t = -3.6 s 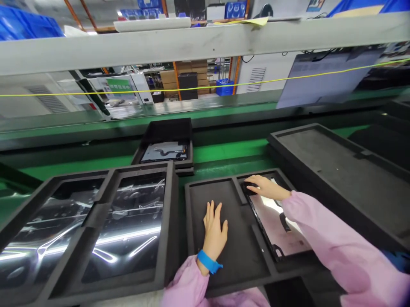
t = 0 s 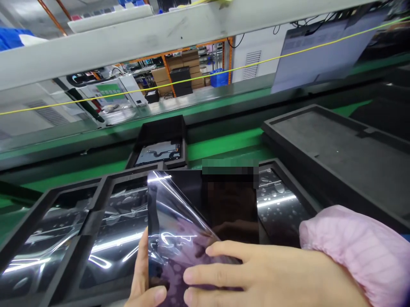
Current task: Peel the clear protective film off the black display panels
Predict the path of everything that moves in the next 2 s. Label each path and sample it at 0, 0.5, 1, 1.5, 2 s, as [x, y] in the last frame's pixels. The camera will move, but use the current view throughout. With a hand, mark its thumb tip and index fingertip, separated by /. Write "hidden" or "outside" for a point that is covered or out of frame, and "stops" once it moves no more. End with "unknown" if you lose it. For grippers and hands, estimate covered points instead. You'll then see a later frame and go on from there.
black display panel with clear film: [204, 243] [193, 250] [187, 246] [184, 243] [180, 243]
right hand: outside [214, 221]/[217, 212] [185, 173]/[194, 182] [199, 172]/[209, 182] [199, 176]/[217, 178]

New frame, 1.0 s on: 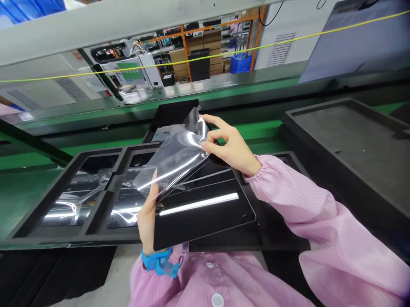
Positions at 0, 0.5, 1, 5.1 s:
black display panel with clear film: [202, 200] [214, 187] [206, 192] [78, 188]
left hand: [166, 190]/[157, 175] [164, 180]/[159, 160] [168, 177]/[165, 157] [209, 210]/[205, 176]
right hand: [202, 146]/[210, 155] [217, 145]/[225, 155] [217, 148]/[232, 154] unknown

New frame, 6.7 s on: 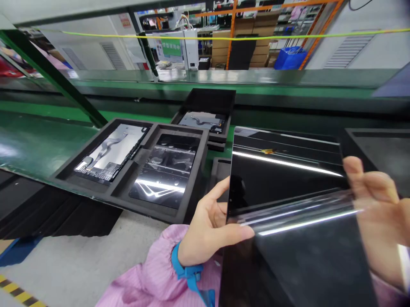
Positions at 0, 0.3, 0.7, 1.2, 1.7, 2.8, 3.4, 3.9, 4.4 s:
black display panel with clear film: [291, 222] [260, 217] [251, 223] [252, 223] [258, 207] [283, 204] [255, 219] [254, 236] [260, 236]
left hand: [253, 228]/[240, 175] [222, 197]/[216, 177] [208, 204]/[200, 183] [206, 197]/[203, 182] [215, 187]/[213, 176] [231, 179]/[227, 157] [223, 211]/[217, 190] [207, 221]/[202, 202] [213, 221]/[208, 200]

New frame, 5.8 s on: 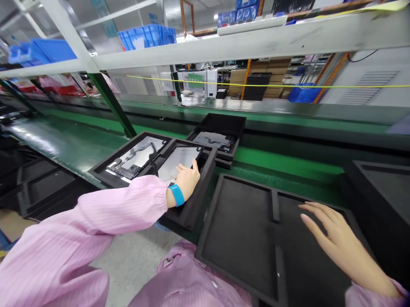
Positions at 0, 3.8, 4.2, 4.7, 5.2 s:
black two-slot foam tray: hidden outside outside [360, 257] [303, 248]
left hand: [189, 173]/[194, 163] [336, 285]/[341, 277] [310, 246]/[303, 226] [278, 201]/[273, 186] [236, 214]/[232, 189]

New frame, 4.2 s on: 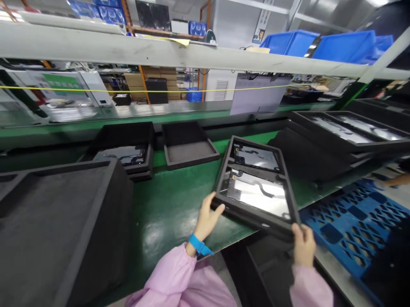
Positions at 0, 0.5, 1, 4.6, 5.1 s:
black two-slot foam tray: [256, 181] [235, 190] [215, 206] [222, 175] [222, 175]
black display panel with clear film: [258, 193] [258, 193] [258, 193] [170, 246] [173, 227]
left hand: [218, 201]/[213, 191] [194, 183]/[189, 173] [166, 218]/[156, 197] [126, 226]/[127, 199] [117, 216]/[118, 199]
right hand: [294, 218]/[294, 224] [263, 183]/[264, 184] [246, 180]/[251, 181] [197, 238]/[189, 251] [162, 166]/[174, 174]

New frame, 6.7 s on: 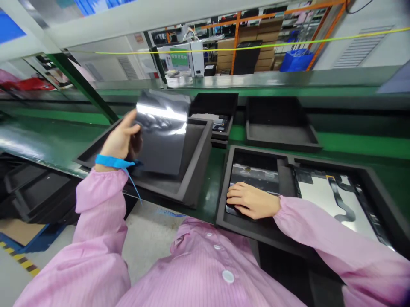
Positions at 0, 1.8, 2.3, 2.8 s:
black display panel with clear film: [161, 135] [167, 155] stops
black display panel with clear film: [255, 181] [250, 172] [248, 182] [245, 192]
left hand: [142, 126]/[137, 111] [218, 186]/[206, 141] [212, 179]/[208, 151] [202, 183]/[201, 161]

